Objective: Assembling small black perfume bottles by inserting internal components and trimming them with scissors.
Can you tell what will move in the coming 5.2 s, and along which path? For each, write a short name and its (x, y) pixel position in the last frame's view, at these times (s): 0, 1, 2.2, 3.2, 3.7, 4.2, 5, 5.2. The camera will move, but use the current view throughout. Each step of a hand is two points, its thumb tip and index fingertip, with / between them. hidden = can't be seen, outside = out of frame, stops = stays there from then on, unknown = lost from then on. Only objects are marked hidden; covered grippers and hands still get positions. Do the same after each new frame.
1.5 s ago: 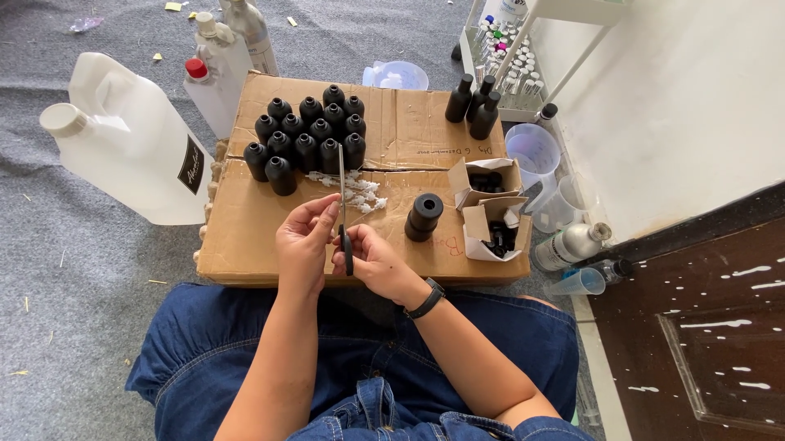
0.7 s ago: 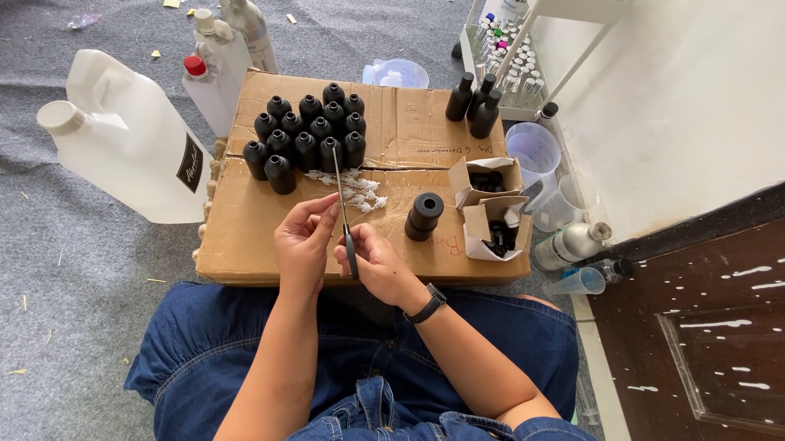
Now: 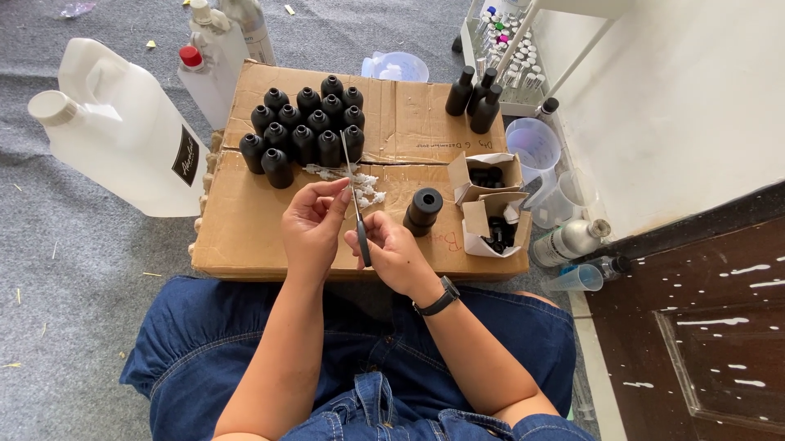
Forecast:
black-handled scissors: (358, 212) (357, 210) (352, 217) (345, 211) (337, 225) stops
white spray pump with dip tube: (346, 186) (344, 188) (340, 197) (322, 198) (297, 207) (333, 219) (349, 213) (355, 196)
left hand: (351, 196)/(344, 185) (350, 191)/(343, 182) (343, 197)/(340, 192) (330, 193)/(325, 181) (297, 189)/(293, 184) (332, 207)/(324, 204) (249, 185)/(258, 184) (266, 191)/(267, 200)
right hand: (349, 233)/(355, 236) (346, 250)/(364, 237) (345, 249)/(368, 256) (339, 239)/(356, 251) (352, 234)/(356, 214) (339, 225)/(332, 221) (356, 210)/(349, 209) (357, 192)/(354, 189)

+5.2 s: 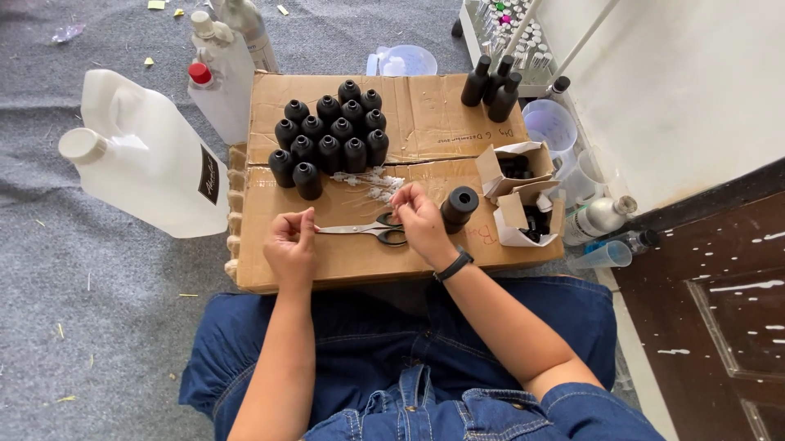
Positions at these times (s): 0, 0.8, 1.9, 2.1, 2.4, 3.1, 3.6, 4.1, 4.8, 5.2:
white spray pump with dip tube: (397, 208) (317, 183) (399, 217) (423, 207) (459, 205) (481, 180) (483, 187) (478, 188) (453, 203) (451, 205)
small black bottle: (308, 181) (312, 177) (368, 214) (374, 200) (388, 190) (380, 199) (382, 205) (384, 207) (392, 208) (392, 213)
left hand: (312, 211)/(312, 220) (299, 211)/(308, 232) (309, 198)/(310, 191) (393, 234)/(388, 185) (411, 207)/(403, 186) (417, 217)/(386, 188) (417, 223)/(388, 192) (414, 225)/(383, 199) (412, 218)/(398, 197) (402, 211)/(400, 203)
right hand: (399, 204)/(396, 202) (305, 191)/(300, 151) (373, 235)/(378, 197) (387, 221)/(396, 181) (450, 210)/(454, 176) (485, 188)/(497, 168) (494, 192)/(500, 176) (489, 193)/(495, 178) (463, 204)/(463, 194) (460, 206)/(460, 196)

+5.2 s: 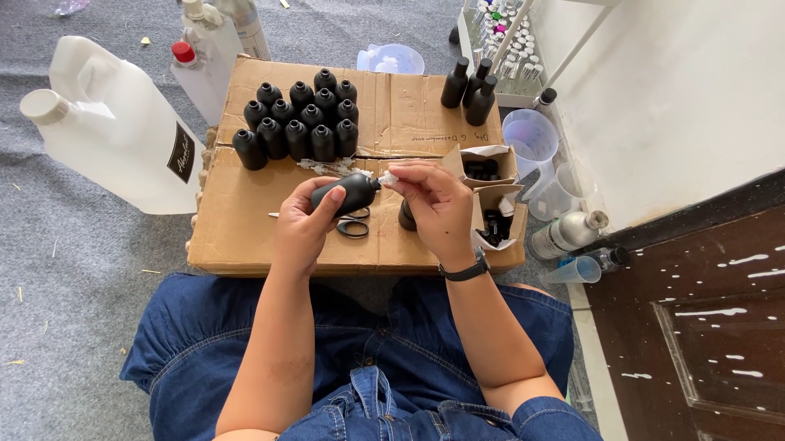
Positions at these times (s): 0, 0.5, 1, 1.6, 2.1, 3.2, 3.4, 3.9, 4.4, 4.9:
white spray pump with dip tube: (385, 180) (387, 173) (380, 163) (367, 144) (363, 166) (357, 173) (357, 175) (373, 145) (368, 147) (366, 163)
small black bottle: (345, 195) (357, 195) (353, 193) (334, 174) (339, 194) (332, 198) (333, 200) (356, 177) (367, 182) (366, 198)
left hand: (340, 186)/(342, 180) (345, 173)/(355, 186) (354, 171)/(355, 211) (337, 141)/(342, 181) (344, 171)/(338, 210) (336, 180)/(329, 210) (336, 183)/(329, 212) (359, 170)/(370, 179) (366, 162)/(363, 145) (367, 160)/(367, 167)
right hand: (395, 182)/(393, 171) (392, 179)/(390, 169) (384, 167)/(385, 162) (369, 147)/(373, 144) (368, 167)/(368, 169) (357, 180)/(356, 172) (357, 180)/(354, 174) (368, 179)/(367, 155) (360, 192)/(373, 163) (361, 204)/(365, 182)

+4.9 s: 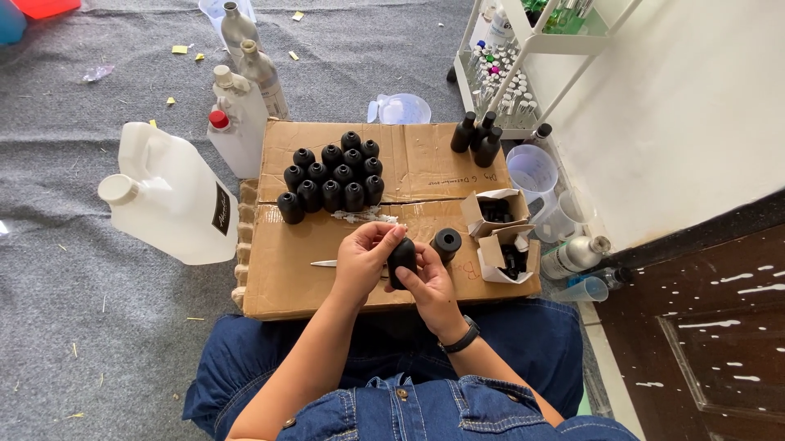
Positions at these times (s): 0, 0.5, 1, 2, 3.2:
white spray pump with dip tube: (401, 232) (401, 231) (407, 236) (404, 233) (395, 249)
small black bottle: (402, 261) (404, 262) (412, 264) (411, 264) (424, 262)
left hand: (402, 230)/(401, 233) (404, 232)/(395, 209) (410, 235)/(408, 226) (405, 237)/(403, 219) (399, 248)/(393, 244)
right hand: (399, 267)/(400, 245) (400, 271)/(398, 260) (401, 273)/(416, 257) (410, 265)/(405, 260) (408, 273)/(423, 243)

